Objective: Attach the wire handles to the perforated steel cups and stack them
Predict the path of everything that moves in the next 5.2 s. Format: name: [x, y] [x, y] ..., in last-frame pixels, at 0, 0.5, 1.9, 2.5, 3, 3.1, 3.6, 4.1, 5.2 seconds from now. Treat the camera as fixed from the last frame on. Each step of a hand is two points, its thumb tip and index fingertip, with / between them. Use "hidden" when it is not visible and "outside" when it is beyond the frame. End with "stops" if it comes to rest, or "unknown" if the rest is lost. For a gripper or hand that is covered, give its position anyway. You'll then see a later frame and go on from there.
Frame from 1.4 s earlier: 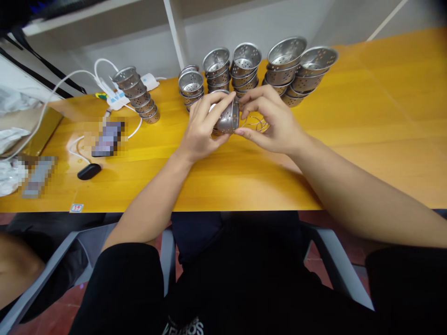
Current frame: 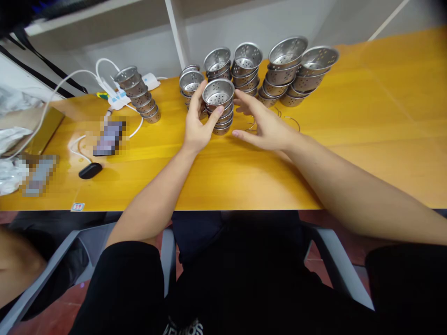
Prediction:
perforated steel cup: [219, 96] [217, 97] [157, 86] stops
stack of perforated steel cups: [222, 119] [220, 117] [168, 105] stops
perforated steel cup: [191, 83] [191, 83] [191, 83] [191, 83] [192, 87] [190, 86] [230, 104] [227, 115] [231, 121]
left hand: [219, 108]/[203, 76] [229, 125]/[210, 93] [174, 115]/[169, 120] [199, 105]/[189, 86] [195, 98]/[191, 100] [193, 97]/[191, 98] [223, 117]/[224, 113] [235, 128]/[226, 88] [237, 135]/[241, 103]
right hand: [229, 141]/[224, 93] [231, 143]/[225, 102] [236, 141]/[232, 131] [237, 140]/[233, 132] [237, 140]/[233, 132] [236, 140]/[233, 132] [234, 128]/[237, 85] [228, 139]/[224, 111] [233, 137]/[231, 126]

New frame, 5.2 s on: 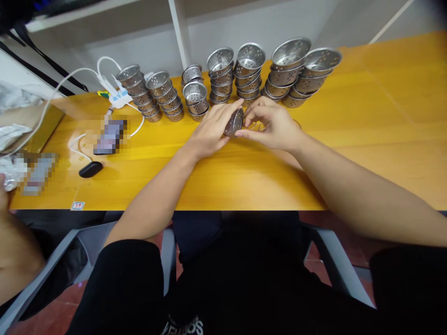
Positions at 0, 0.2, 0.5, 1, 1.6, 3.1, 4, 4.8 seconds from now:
perforated steel cup: [234, 121] [234, 120] [230, 121] [140, 56] [155, 67] [156, 73] stops
perforated steel cup: [195, 93] [195, 93] [195, 93] [195, 93] [195, 93] [201, 100] [236, 112] [240, 114]
perforated steel cup: hidden hidden hidden hidden hidden [206, 113] [239, 128] [249, 106]
perforated steel cup: hidden hidden hidden hidden hidden [207, 122] [236, 139] [246, 122]
left hand: [239, 135]/[243, 103] [237, 134]/[244, 104] [234, 134]/[239, 103] [204, 95]/[189, 70] [161, 78]/[162, 82] [201, 120]/[202, 114] [224, 130]/[230, 129] [234, 134]/[236, 112]
right hand: [236, 136]/[233, 126] [235, 135]/[238, 128] [239, 143]/[240, 134] [239, 142]/[246, 135] [238, 141]/[246, 135] [243, 136]/[251, 132] [251, 128]/[256, 124] [242, 129]/[245, 121]

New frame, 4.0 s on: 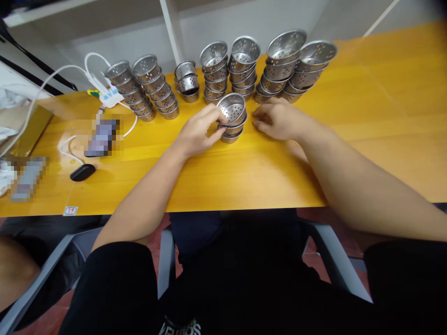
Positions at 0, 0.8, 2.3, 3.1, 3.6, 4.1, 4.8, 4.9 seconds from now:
perforated steel cup: [231, 110] [235, 112] [224, 119] [225, 120] [216, 112] [201, 117] stops
perforated steel cup: [234, 126] [244, 103] [244, 103] [244, 103] [244, 103] [244, 103] [245, 99] [242, 97]
perforated steel cup: [232, 137] [241, 119] stops
left hand: [219, 128]/[225, 127] [229, 132]/[231, 109] [240, 135]/[231, 103] [239, 137]/[235, 105] [235, 129]/[225, 94] [207, 129]/[199, 107] [220, 129]/[212, 98] [224, 129]/[216, 95]
right hand: [247, 125]/[252, 121] [238, 127]/[240, 118] [229, 133]/[224, 121] [227, 137]/[225, 126] [235, 124]/[233, 109] [265, 128]/[270, 126] [246, 111]/[245, 110] [245, 112]/[240, 110]

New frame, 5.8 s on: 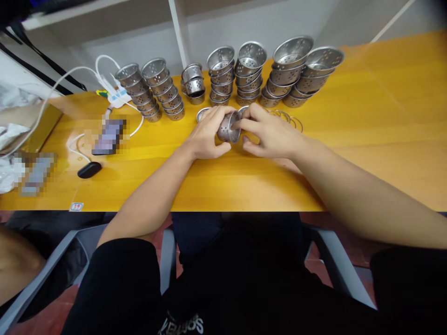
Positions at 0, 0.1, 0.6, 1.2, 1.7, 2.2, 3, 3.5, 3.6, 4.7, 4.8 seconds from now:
perforated steel cup: [203, 115] [203, 115] [203, 115] [203, 115] [203, 115] [203, 115] [211, 123] hidden hidden hidden hidden
perforated steel cup: [229, 128] [230, 128] [230, 126] [232, 125] [204, 104] [207, 112] [209, 112] [205, 109] stops
perforated steel cup: [244, 113] [244, 113] [244, 113] [244, 113] [244, 113] [244, 113] [242, 119] [235, 125] [234, 123] [235, 120] [235, 119]
left hand: [232, 146]/[237, 115] [231, 146]/[237, 116] [236, 144]/[236, 114] [241, 148]/[241, 113] [214, 117]/[199, 89] [214, 125]/[202, 103] [221, 125]/[205, 92] [240, 148]/[242, 107] [238, 146]/[241, 106] [239, 137]/[241, 106] [238, 136]/[241, 106]
right hand: [235, 145]/[228, 134] [236, 145]/[231, 135] [233, 144]/[230, 127] [236, 143]/[233, 132] [255, 124]/[255, 116] [266, 132]/[272, 130] [244, 133]/[245, 125] [230, 144]/[229, 136] [229, 147]/[228, 135] [237, 138]/[235, 126] [237, 138]/[237, 128]

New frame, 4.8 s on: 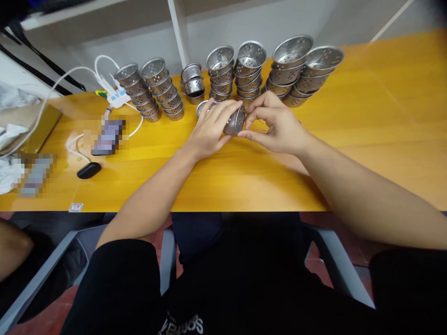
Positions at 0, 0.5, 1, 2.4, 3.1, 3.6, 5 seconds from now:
perforated steel cup: [203, 109] [203, 109] [211, 118] [218, 121] [218, 121] [218, 121] hidden
perforated steel cup: [235, 119] [208, 98] [208, 106] [219, 106] stops
perforated steel cup: hidden hidden hidden [191, 74] [191, 74] hidden [259, 97]
perforated steel cup: hidden hidden hidden [195, 86] [195, 86] hidden [265, 117]
left hand: [238, 136]/[241, 105] [215, 111]/[201, 81] [211, 116]/[199, 94] [203, 104]/[208, 105] [198, 97]/[197, 88] unknown
right hand: [237, 137]/[237, 128] [247, 123]/[248, 115] [247, 130]/[254, 124] [251, 131]/[254, 125] [246, 132]/[251, 127] [244, 132]/[249, 125] [257, 108]/[252, 101]

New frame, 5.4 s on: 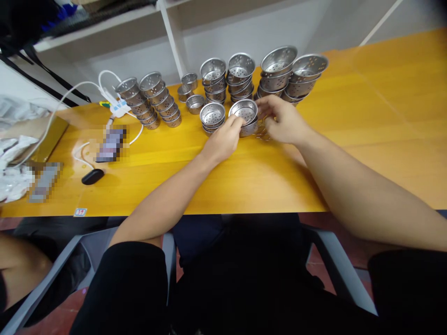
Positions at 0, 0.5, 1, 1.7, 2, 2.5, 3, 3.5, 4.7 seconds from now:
perforated steel cup: [243, 113] [240, 112] [247, 114] [240, 115] [239, 115] [238, 114] [237, 109] [202, 103] [208, 108]
perforated steel cup: [247, 128] hidden hidden hidden hidden hidden [241, 121] stops
left hand: [235, 131]/[246, 127] [236, 133]/[242, 126] [242, 129]/[243, 126] [244, 131]/[237, 97] [240, 133]/[238, 97] [238, 126]/[244, 98] [237, 125]/[231, 92] [210, 108]/[190, 85] [217, 115]/[204, 90]
right hand: [251, 122]/[247, 108] [238, 132]/[240, 106] [247, 123]/[246, 94] [240, 139]/[238, 127] [239, 137]/[237, 115] [239, 138]/[235, 118] [255, 119]/[239, 109] [245, 151]/[251, 142] [243, 150]/[250, 142]

